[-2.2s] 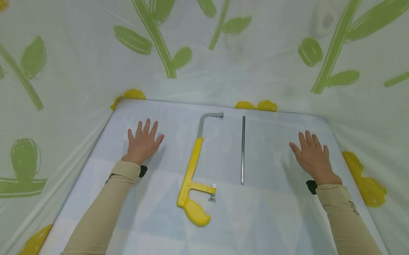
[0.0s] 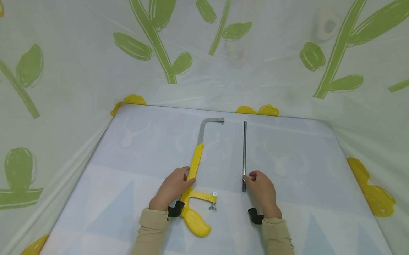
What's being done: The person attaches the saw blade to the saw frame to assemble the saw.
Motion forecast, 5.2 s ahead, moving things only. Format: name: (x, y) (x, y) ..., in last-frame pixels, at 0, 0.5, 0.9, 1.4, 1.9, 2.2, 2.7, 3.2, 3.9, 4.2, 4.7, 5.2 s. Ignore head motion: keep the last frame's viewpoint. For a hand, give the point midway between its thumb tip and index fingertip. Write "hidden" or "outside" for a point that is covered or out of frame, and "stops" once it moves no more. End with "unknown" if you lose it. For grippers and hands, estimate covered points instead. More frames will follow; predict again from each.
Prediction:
thin metal saw blade: (245, 156) (245, 155) (243, 154) (242, 153) (242, 156) (242, 158) (240, 157) (233, 156) (226, 156) stops
right hand: (246, 178) (249, 180) (251, 181) (251, 180) (246, 181) (245, 180) (241, 181) (234, 181) (227, 181) stops

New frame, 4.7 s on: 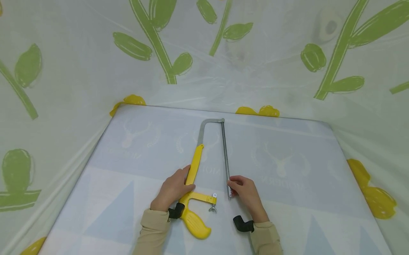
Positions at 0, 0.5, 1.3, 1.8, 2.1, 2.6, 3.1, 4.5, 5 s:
thin metal saw blade: (226, 158) (226, 157) (220, 156) (219, 153) (219, 153) (220, 153) (220, 154) (220, 158) (220, 158)
right hand: (227, 182) (226, 181) (217, 180) (216, 177) (216, 178) (217, 180) (218, 181) (215, 210) (213, 211)

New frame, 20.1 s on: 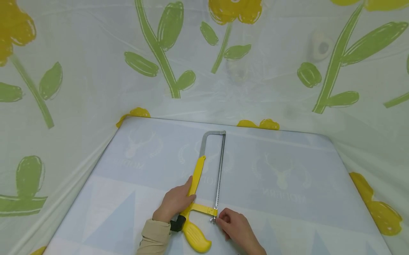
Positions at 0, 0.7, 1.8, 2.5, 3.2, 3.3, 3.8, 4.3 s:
right hand: (215, 223) (212, 224) (207, 229) stops

